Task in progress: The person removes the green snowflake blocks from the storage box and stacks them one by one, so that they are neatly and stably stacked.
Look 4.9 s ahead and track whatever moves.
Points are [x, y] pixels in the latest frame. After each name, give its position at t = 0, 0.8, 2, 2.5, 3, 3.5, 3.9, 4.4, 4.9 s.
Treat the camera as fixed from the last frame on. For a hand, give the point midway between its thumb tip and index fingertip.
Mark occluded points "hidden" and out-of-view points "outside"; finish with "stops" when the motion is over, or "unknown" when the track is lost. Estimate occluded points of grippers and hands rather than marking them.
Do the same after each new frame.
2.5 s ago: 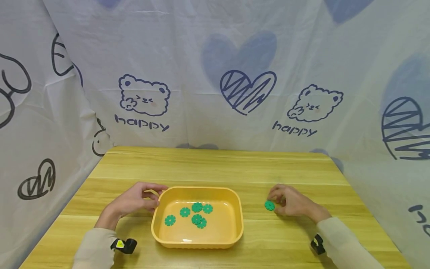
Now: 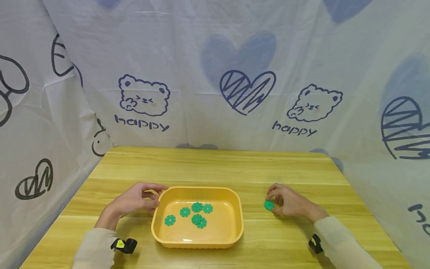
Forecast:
right hand: [264, 202] [262, 203] [264, 202] [265, 202] [264, 202] [264, 200] [258, 189] [232, 195] [211, 208]

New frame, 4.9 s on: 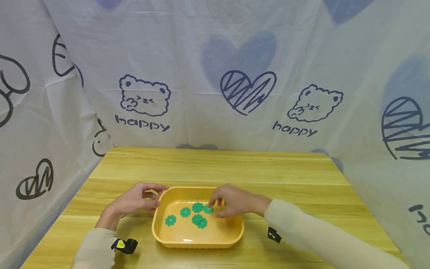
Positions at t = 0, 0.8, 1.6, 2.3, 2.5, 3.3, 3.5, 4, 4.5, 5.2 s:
green snowflake block: [198, 219] [197, 219] [202, 219] [210, 217] [216, 215] [242, 205] [248, 202] [261, 200] [269, 201] [271, 203]
right hand: [212, 208] [197, 216] [200, 217] [208, 214] [214, 212] [238, 203] [245, 200] [256, 199] [264, 199] [265, 201]

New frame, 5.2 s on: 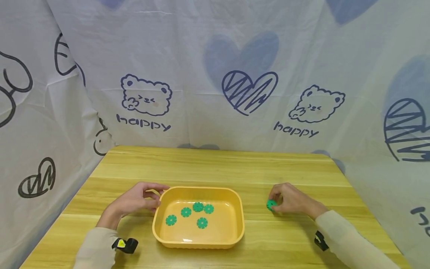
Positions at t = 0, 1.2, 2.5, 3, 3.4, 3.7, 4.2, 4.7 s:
green snowflake block: [202, 223] [202, 223] [202, 223] [202, 223] [202, 222] [203, 225] [206, 225] [211, 217]
right hand: [266, 202] [266, 203] [219, 202] [208, 215] [203, 218] [203, 220] [207, 220] [211, 212]

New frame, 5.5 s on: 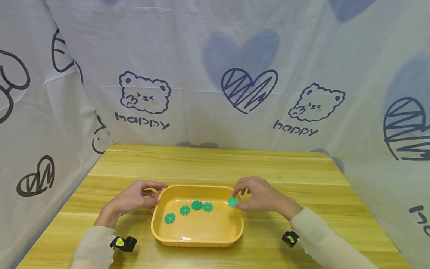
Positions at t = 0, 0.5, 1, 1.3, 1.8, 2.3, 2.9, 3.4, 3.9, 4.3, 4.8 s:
green snowflake block: [233, 202] [245, 197] [253, 195] [257, 195] [262, 197] [265, 199] [270, 201] stops
right hand: [232, 199] [243, 194] [250, 193] [254, 194] [259, 194] [262, 195] [266, 198] stops

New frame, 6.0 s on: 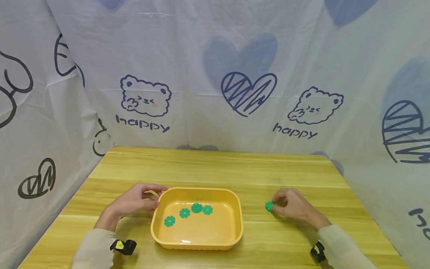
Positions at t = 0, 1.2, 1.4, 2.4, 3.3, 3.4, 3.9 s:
right hand: [267, 202] [228, 197] [219, 200] [206, 209] [208, 212] stops

